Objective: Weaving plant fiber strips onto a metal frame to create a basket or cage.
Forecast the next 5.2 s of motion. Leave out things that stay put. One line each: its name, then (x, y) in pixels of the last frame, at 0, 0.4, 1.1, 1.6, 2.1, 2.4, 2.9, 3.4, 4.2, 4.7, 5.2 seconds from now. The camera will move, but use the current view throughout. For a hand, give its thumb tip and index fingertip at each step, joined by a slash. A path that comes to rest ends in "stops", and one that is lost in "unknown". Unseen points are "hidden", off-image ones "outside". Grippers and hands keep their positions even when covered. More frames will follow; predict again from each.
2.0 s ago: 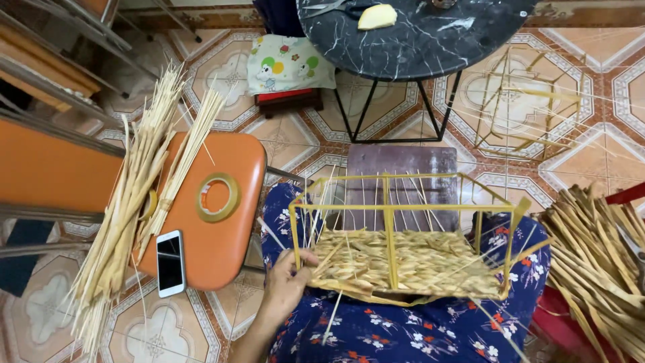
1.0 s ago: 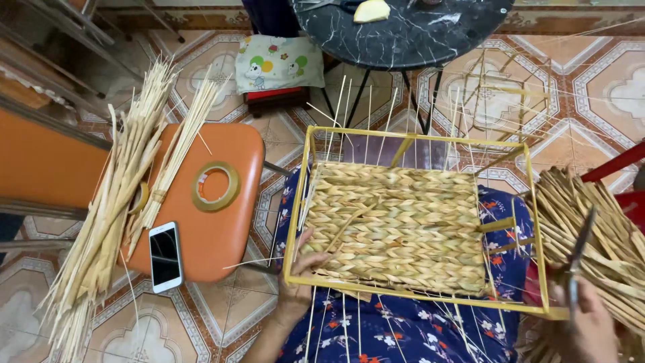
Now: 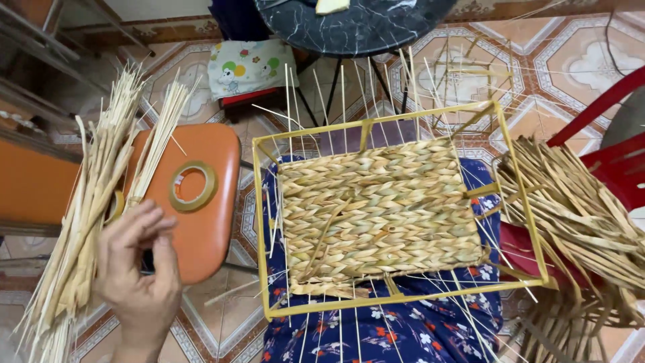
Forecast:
scissors with black and yellow handles: (505, 250) (475, 269) (465, 251) (465, 257) (451, 243) (457, 246) (444, 238) (450, 259) (431, 267) (438, 268) (421, 261)
left hand: (173, 232)/(172, 216) (437, 207)/(446, 206) (451, 196)/(450, 194) (421, 203)/(421, 188) (445, 200)/(440, 190) (430, 175)/(432, 171) (432, 191)/(429, 189) (399, 231)/(392, 212) (398, 223)/(393, 218) (395, 229)/(396, 226) (390, 230)/(387, 222)
right hand: (609, 335)/(614, 301) (474, 317)/(500, 277) (458, 286)/(478, 251) (457, 298)/(478, 255) (444, 281)/(464, 244) (448, 284)/(471, 246) (436, 276)/(458, 238) (450, 296)/(465, 254) (444, 309)/(441, 260) (450, 312)/(448, 257) (434, 303)/(432, 251)

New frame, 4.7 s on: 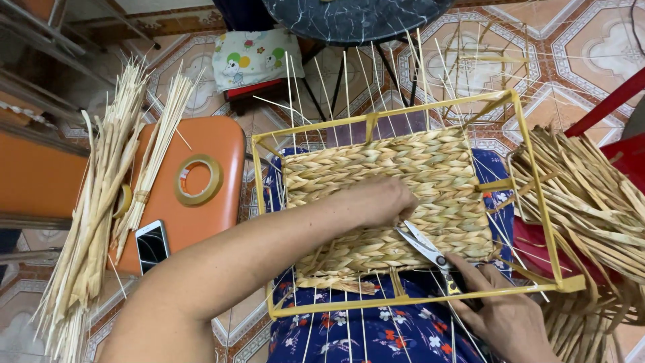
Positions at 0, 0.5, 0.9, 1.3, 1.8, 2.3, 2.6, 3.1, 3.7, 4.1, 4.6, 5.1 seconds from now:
scissors with black and yellow handles: (440, 260) (423, 253) (425, 256) (421, 250) (413, 242) (396, 238) (396, 238) (399, 243) (390, 245) stops
left hand: (397, 221)/(398, 218) (392, 222)/(389, 213) (398, 201)/(394, 196) (352, 196)/(355, 190) (350, 200)/(354, 194) (353, 193)/(354, 190) (354, 191)/(357, 187) (339, 202)/(341, 197) (341, 196)/(344, 189) (342, 191)/(343, 181) (348, 202)/(352, 192) (345, 204)/(347, 195)
right hand: (452, 304)/(451, 249) (436, 295)/(435, 242) (438, 296)/(435, 249) (433, 291)/(431, 236) (430, 279)/(421, 229) (413, 273)/(404, 227) (414, 273)/(404, 229) (412, 282)/(408, 232) (412, 278)/(396, 236) (402, 274)/(393, 231) stops

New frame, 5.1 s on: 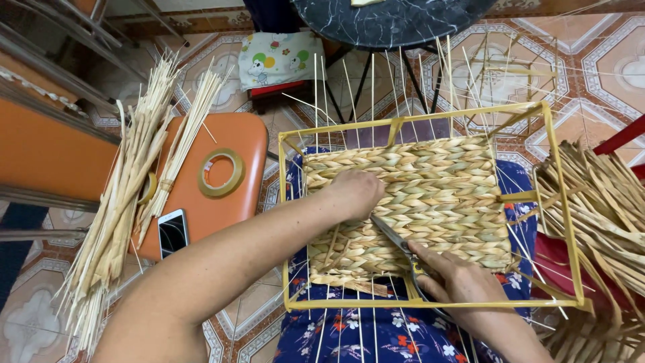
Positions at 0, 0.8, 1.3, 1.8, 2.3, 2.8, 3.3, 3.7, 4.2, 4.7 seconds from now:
scissors with black and yellow handles: (407, 248) (444, 237) (435, 218) (448, 213) (446, 194) (447, 191) (450, 188) (448, 190) (448, 187) (445, 184)
left hand: (363, 207)/(365, 198) (378, 179)/(384, 177) (399, 180)/(393, 179) (379, 167)/(381, 161) (364, 172)/(366, 166) (373, 176)/(375, 173) (388, 170)/(392, 165) (416, 153)/(419, 141) stops
right hand: (418, 280)/(409, 236) (447, 276)/(455, 229) (440, 257)/(446, 213) (445, 251)/(462, 209) (443, 229)/(460, 192) (442, 228)/(460, 189) (449, 222)/(461, 185) (446, 227)/(461, 188) (445, 222)/(460, 184) (444, 218)/(457, 182)

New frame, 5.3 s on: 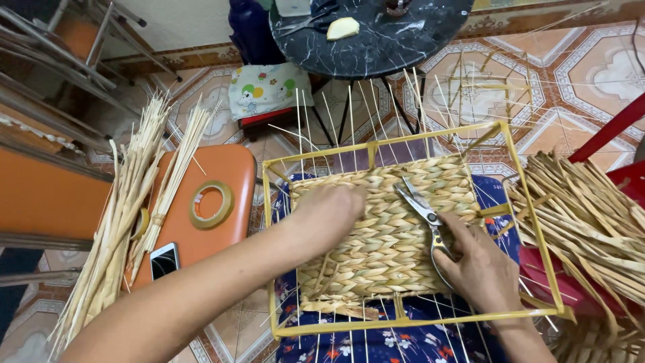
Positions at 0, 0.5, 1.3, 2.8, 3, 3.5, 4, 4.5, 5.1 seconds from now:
scissors with black and yellow handles: (431, 218) (426, 209) (424, 205) (419, 246) (411, 249) (393, 240) (386, 236) (415, 240) (409, 230)
left hand: (341, 207)/(349, 195) (377, 189)/(379, 182) (394, 176)/(395, 172) (332, 189)/(331, 187) (338, 198)/(340, 195) (354, 200)/(357, 196) (352, 207)/(354, 200) (347, 187)/(351, 177) (355, 190)/(357, 182)
right hand: (435, 251)/(443, 212) (427, 244)/(437, 205) (426, 240)/(434, 202) (432, 281)/(430, 236) (426, 284)/(420, 240) (412, 275)/(401, 229) (403, 269)/(393, 226) (424, 274)/(423, 234) (419, 264)/(418, 225)

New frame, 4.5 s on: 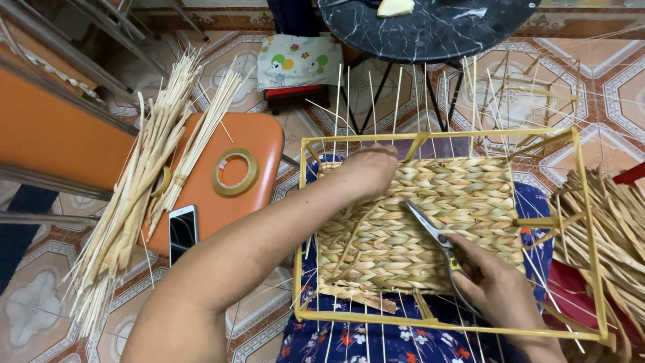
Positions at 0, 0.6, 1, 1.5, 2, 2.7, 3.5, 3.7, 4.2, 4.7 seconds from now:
scissors with black and yellow handles: (442, 239) (438, 227) (426, 226) (417, 225) (432, 225) (382, 233) (369, 223) stops
left hand: (380, 175)/(384, 166) (387, 179)/(390, 172) (393, 183)/(392, 175) (397, 189)/(387, 183) (355, 194)/(363, 176) (315, 177)/(318, 173) (320, 196)/(320, 193) (329, 199)/(328, 189) (326, 193)/(326, 191) (327, 200)/(323, 193)
right hand: (448, 274)/(453, 234) (444, 263)/(449, 224) (437, 262)/(439, 219) (428, 258)/(426, 217) (439, 259)/(442, 222) (404, 261)/(390, 219) (388, 253)/(377, 211) stops

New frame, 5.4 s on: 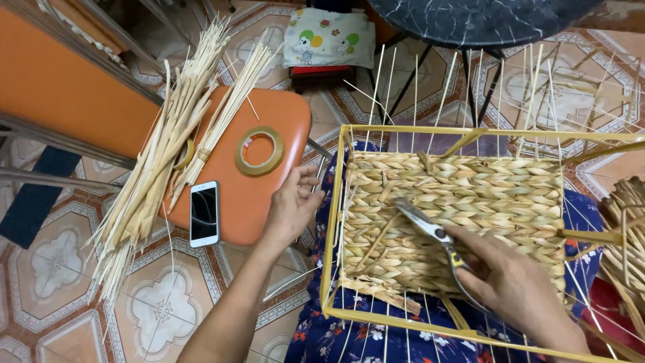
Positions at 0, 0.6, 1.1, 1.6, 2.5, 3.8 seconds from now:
scissors with black and yellow handles: (440, 234) (426, 241) (396, 238) (403, 236) (390, 242) (396, 241)
left hand: (325, 195)/(323, 179) (304, 209)/(307, 204) (347, 226)/(342, 207) (332, 214)/(339, 204) (337, 223)/(337, 214) (336, 217)/(336, 215)
right hand: (452, 268)/(449, 223) (442, 278)/(433, 228) (416, 270)/(402, 225) (419, 271)/(408, 223) (412, 272)/(395, 230) (417, 272)/(404, 227)

